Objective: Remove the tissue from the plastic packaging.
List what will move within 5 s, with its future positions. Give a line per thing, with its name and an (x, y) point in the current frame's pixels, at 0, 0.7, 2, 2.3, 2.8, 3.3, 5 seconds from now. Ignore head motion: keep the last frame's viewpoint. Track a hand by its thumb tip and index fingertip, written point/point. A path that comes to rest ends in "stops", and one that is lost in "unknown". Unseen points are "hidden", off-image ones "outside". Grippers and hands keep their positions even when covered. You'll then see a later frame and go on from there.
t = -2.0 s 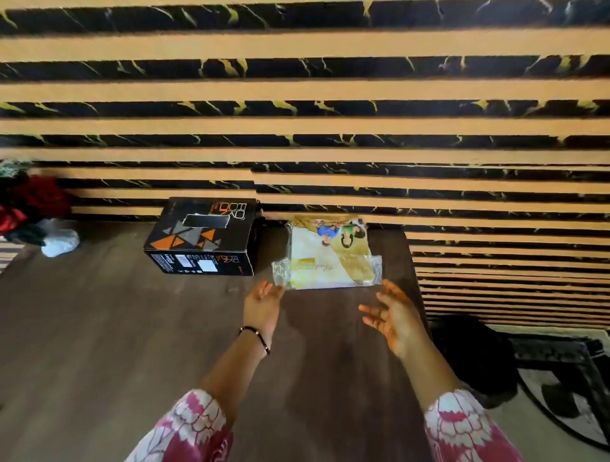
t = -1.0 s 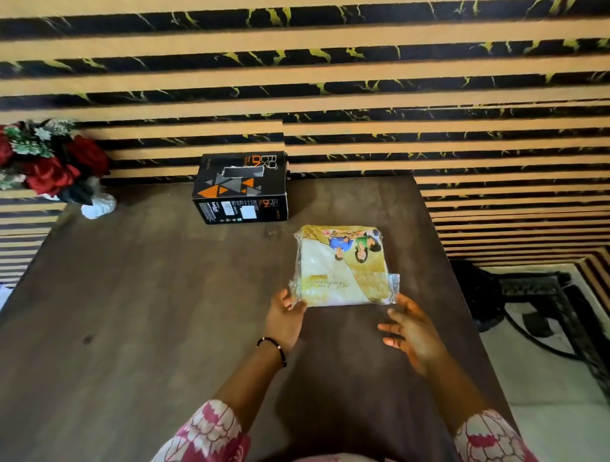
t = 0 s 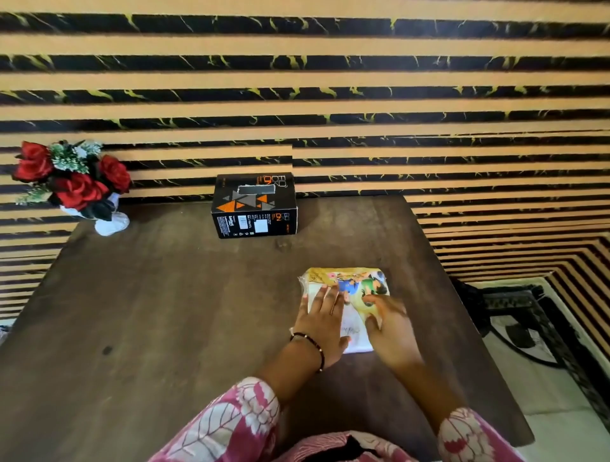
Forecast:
clear plastic packaging with yellow print: (345, 307) (350, 307) (357, 288) (357, 291) (360, 290) (360, 293) (350, 305)
stack of white tissues with orange border: (345, 311) (351, 312) (353, 281) (353, 281) (356, 283) (357, 286) (343, 303)
left hand: (349, 330)/(340, 285) (350, 337)/(340, 294) (351, 325)/(347, 306) (352, 345)/(352, 321) (369, 336)/(354, 327) (377, 319)/(378, 320) (399, 331)/(402, 329)
right hand: (369, 314)/(361, 298) (353, 310)/(356, 309) (376, 355)/(364, 359) (376, 359)/(363, 359) (372, 357)/(356, 343) (366, 334)/(364, 327) (384, 325)/(374, 322)

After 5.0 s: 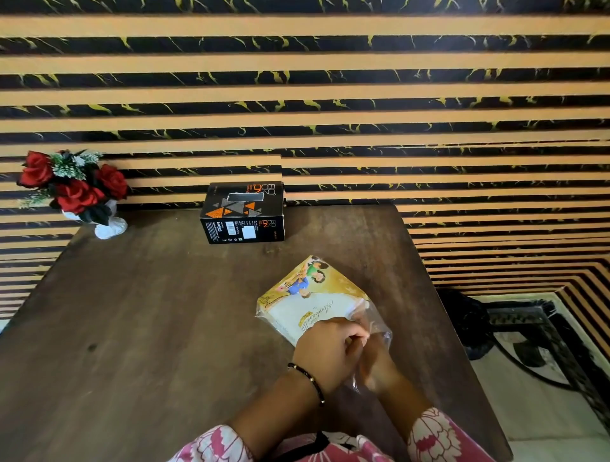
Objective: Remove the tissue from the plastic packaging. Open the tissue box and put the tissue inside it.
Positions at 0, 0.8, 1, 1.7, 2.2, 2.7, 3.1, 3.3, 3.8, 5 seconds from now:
clear plastic packaging with yellow print: (320, 310) (321, 329) (320, 331) (327, 331) (334, 341) (283, 325) (282, 317) (281, 318) (280, 322) (136, 340)
stack of white tissues with orange border: (313, 307) (314, 318) (314, 320) (313, 323) (326, 339) (393, 319) (412, 324) stops
left hand: (363, 335)/(369, 334) (304, 315)/(292, 288) (302, 321)/(290, 292) (297, 325)/(282, 307) (272, 325)/(275, 340) (222, 326)/(228, 332) (222, 332)/(223, 339) (221, 335)/(208, 337) (287, 352)/(292, 325) (134, 361)/(135, 330)
right hand: (360, 331)/(348, 328) (351, 338)/(350, 327) (350, 332)/(349, 323) (335, 331)/(335, 332) (343, 343)/(347, 326) (409, 329)/(406, 313) (410, 349)/(408, 342) (399, 371)/(390, 372) (348, 361)/(342, 359) (243, 394)/(235, 353)

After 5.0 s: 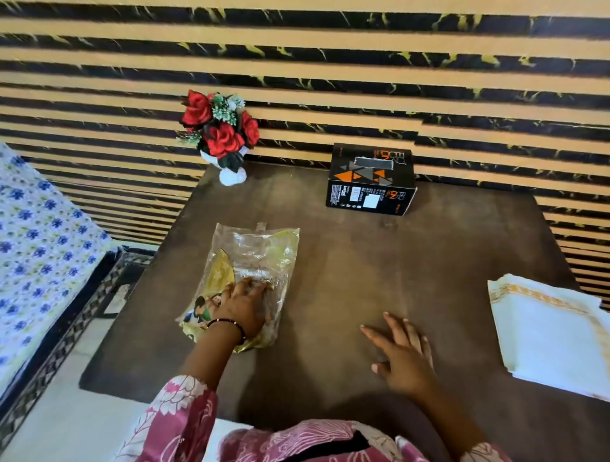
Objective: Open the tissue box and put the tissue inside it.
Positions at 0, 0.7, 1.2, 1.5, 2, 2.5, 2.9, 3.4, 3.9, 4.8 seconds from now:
clear plastic packaging with yellow print: (244, 284) (235, 288) (227, 288) stops
black tissue box with orange triangles: (371, 179) (371, 179) (372, 174) (370, 176) (375, 234) (377, 268) (378, 271) (367, 268) (364, 268) (361, 269)
left hand: (269, 307)/(267, 278) (302, 265)/(295, 244) (348, 197)/(333, 183) (350, 194)/(343, 180) (341, 265)/(327, 249) (334, 271)/(325, 260) (364, 278)/(341, 246) (424, 286)/(409, 248) stops
right hand: (371, 363)/(362, 321) (380, 327)/(382, 311) (416, 210)/(423, 200) (409, 193)/(414, 185) (430, 271)/(432, 251) (450, 295)/(439, 283) (450, 295)/(440, 285) (446, 269)/(433, 255) (429, 239)/(420, 234) (442, 244)/(435, 233)

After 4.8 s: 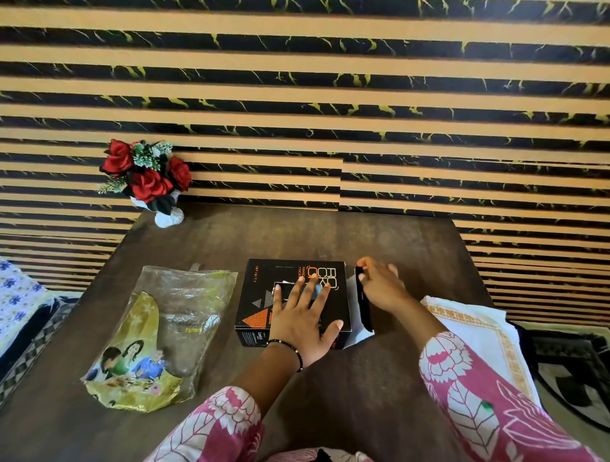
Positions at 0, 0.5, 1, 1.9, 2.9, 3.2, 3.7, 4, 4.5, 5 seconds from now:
left hand: (339, 316)/(326, 279) (333, 327)/(322, 285) (333, 328)/(322, 287) (340, 353)/(323, 287) (333, 344)/(324, 289) (329, 338)/(321, 293) (339, 349)/(329, 296) (351, 338)/(338, 285) (383, 336)/(366, 294) (408, 337)/(400, 302)
right hand: (361, 273)/(357, 263) (388, 328)/(384, 295) (379, 321)/(368, 301) (344, 374)/(343, 359) (334, 289)/(332, 269) (335, 288)/(331, 274) (359, 300)/(363, 280) (437, 349)/(447, 319) (440, 428)/(454, 356) (452, 385)/(453, 341)

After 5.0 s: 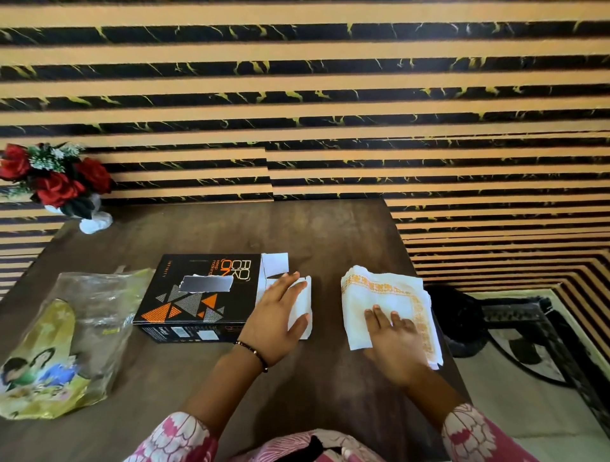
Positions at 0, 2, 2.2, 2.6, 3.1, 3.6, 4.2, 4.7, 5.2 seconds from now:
stack of white tissues with orange border: (389, 315) (323, 297) (333, 302) (343, 313) (344, 301) (347, 311) (338, 354) (326, 330) (322, 332)
black tissue box with orange triangles: (200, 297) (200, 297) (200, 297) (200, 297) (200, 297) (199, 297) (224, 315) stops
right hand: (367, 351)/(368, 310) (365, 288)/(335, 292) (363, 288)/(342, 296) (369, 300)/(358, 295) (368, 318)/(365, 290) (373, 320)/(371, 296) (376, 337)/(363, 340) (351, 315)/(340, 310) (351, 330)/(346, 316)

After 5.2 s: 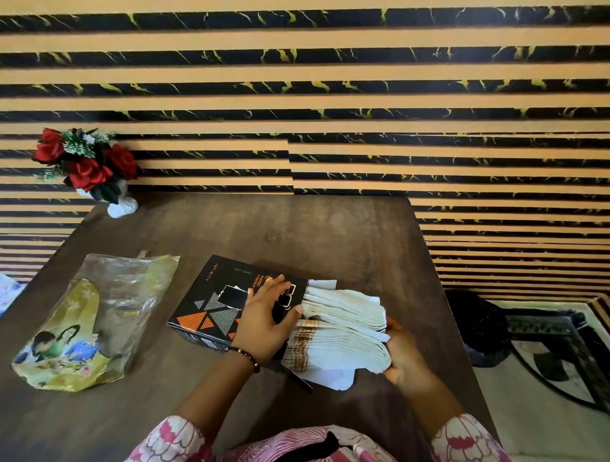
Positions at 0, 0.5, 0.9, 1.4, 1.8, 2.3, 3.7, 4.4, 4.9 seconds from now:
black tissue box with orange triangles: (237, 309) (237, 308) (237, 309) (238, 310) (238, 312) (247, 323) stops
left hand: (301, 306)/(293, 279) (297, 330)/(296, 274) (296, 315)/(297, 277) (301, 311)/(297, 277) (312, 316)/(297, 277) (332, 326)/(304, 282) (322, 319)/(306, 284) (321, 328)/(318, 299) (331, 336)/(317, 299)
right hand: (366, 332)/(362, 318) (363, 335)/(362, 311) (361, 342)/(360, 320) (360, 343)/(351, 330) (353, 338)/(348, 327) (347, 341)/(335, 328) (338, 314)/(327, 292) (327, 412)/(324, 346) (319, 349)/(319, 338)

